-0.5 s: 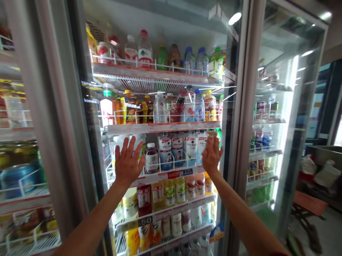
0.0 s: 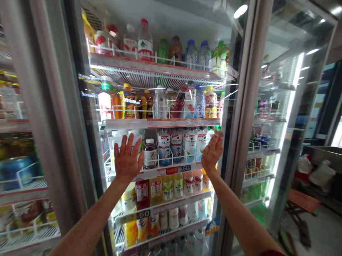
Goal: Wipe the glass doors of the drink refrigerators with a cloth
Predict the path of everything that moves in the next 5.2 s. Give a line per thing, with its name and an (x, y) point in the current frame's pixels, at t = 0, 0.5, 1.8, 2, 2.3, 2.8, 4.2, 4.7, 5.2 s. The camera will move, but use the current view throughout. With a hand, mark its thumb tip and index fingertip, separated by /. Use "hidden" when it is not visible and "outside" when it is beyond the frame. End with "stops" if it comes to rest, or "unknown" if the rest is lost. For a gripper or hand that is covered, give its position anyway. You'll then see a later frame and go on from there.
small beige wiping cloth: (217, 137) (177, 151) (196, 133) (156, 155) (161, 142) (145, 141) (97, 122) (145, 131) (161, 136)
left hand: (142, 152)/(140, 138) (141, 160)/(140, 147) stops
right hand: (207, 149)/(214, 138) (185, 161)/(181, 151) (187, 151)/(189, 140) (169, 159)/(162, 151) (167, 154)/(162, 143) (150, 160)/(143, 145) (188, 131)/(190, 118) (196, 127)/(199, 113) (197, 127)/(199, 114)

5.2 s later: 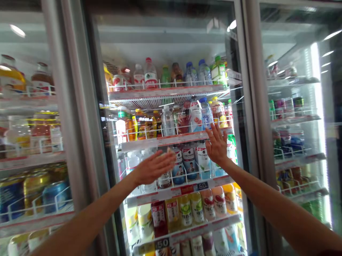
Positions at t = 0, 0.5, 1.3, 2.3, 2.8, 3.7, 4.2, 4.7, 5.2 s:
small beige wiping cloth: (170, 154) (148, 118) (172, 113) (232, 103) (215, 108) (166, 161) (130, 160) (152, 170) (116, 130)
left hand: (163, 165)/(174, 162) (159, 138)/(162, 125) (180, 132)/(184, 121) (239, 119)/(243, 112) (224, 130)/(228, 120) (167, 171)/(176, 162) (143, 176)/(143, 164) (149, 179)/(157, 169) (138, 144)/(134, 132)
right hand: (206, 141)/(206, 128) (207, 141)/(206, 128) (207, 142)/(206, 129) (263, 115)/(269, 99) (254, 119)/(258, 103) (204, 151)/(202, 139) (204, 152)/(202, 141) stops

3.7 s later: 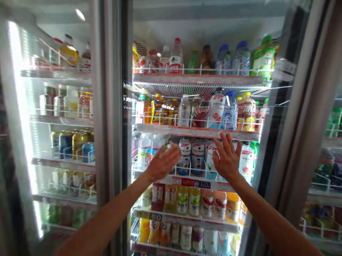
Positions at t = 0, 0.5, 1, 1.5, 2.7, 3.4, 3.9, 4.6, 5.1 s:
small beige wiping cloth: (171, 150) (139, 140) (156, 154) (131, 110) (199, 109) (193, 104) (212, 126) (181, 123) (172, 128)
left hand: (170, 159)/(180, 154) (148, 157)/(149, 147) (152, 161)/(161, 155) (148, 127)/(147, 115) (201, 122)/(207, 109) (204, 120)/(206, 107) (205, 135)/(215, 128) (177, 133)/(185, 125) (170, 137)/(177, 131)
right hand: (214, 151)/(214, 137) (213, 152)/(213, 139) (215, 152)/(213, 140) (216, 152)/(214, 140) (248, 141)/(252, 127) (248, 143)/(253, 128) (246, 142)/(254, 126) (220, 134)/(224, 118) (220, 135)/(223, 119)

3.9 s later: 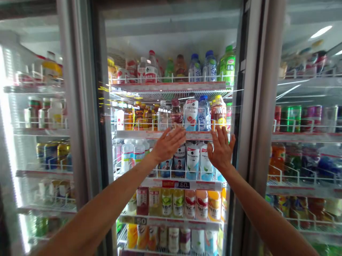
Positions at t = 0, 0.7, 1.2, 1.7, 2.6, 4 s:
small beige wiping cloth: (177, 131) (149, 129) (142, 134) (108, 124) (154, 138) (191, 111)
left hand: (171, 139)/(180, 133) (146, 139)/(152, 131) (140, 143)/(147, 137) (125, 137)/(124, 126) (147, 145)/(155, 137) (140, 139)/(133, 126)
right hand: (208, 143)/(211, 128) (185, 137)/(185, 123) (185, 138)/(185, 124) (185, 138)/(185, 125) (186, 138)/(186, 126) (188, 124)/(186, 115)

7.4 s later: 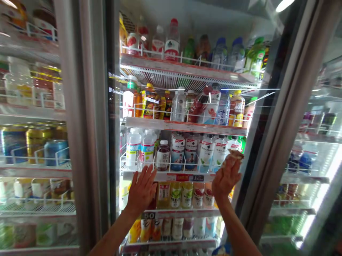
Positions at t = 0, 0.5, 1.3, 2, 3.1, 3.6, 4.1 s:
small beige wiping cloth: (235, 156) (166, 171) (125, 179) (192, 172) (209, 163) (227, 149) (181, 143)
left hand: (155, 182)/(157, 171) (137, 186)/(133, 172) (118, 197)/(110, 180) (159, 186)/(157, 172) (163, 183)/(163, 170) (154, 174)/(153, 159) (142, 173)/(137, 158)
right hand: (216, 172)/(226, 163) (172, 185)/(169, 172) (139, 190)/(128, 181) (196, 187)/(196, 174) (213, 178)/(212, 165) (210, 168)/(216, 155) (180, 162)/(181, 147)

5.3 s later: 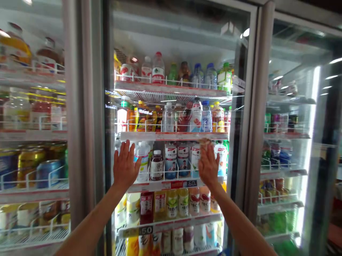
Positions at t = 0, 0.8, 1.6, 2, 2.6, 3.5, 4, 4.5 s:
small beige wiping cloth: (205, 144) (208, 127) (227, 107) (203, 94) (112, 126) (182, 105) (175, 120) (164, 115)
right hand: (202, 159)/(203, 146) (195, 144)/(199, 131) (212, 121)/(218, 110) (190, 115)/(194, 102) (130, 132)/(111, 122) (188, 118)/(184, 104) (183, 130)/(173, 120) (165, 137)/(158, 124)

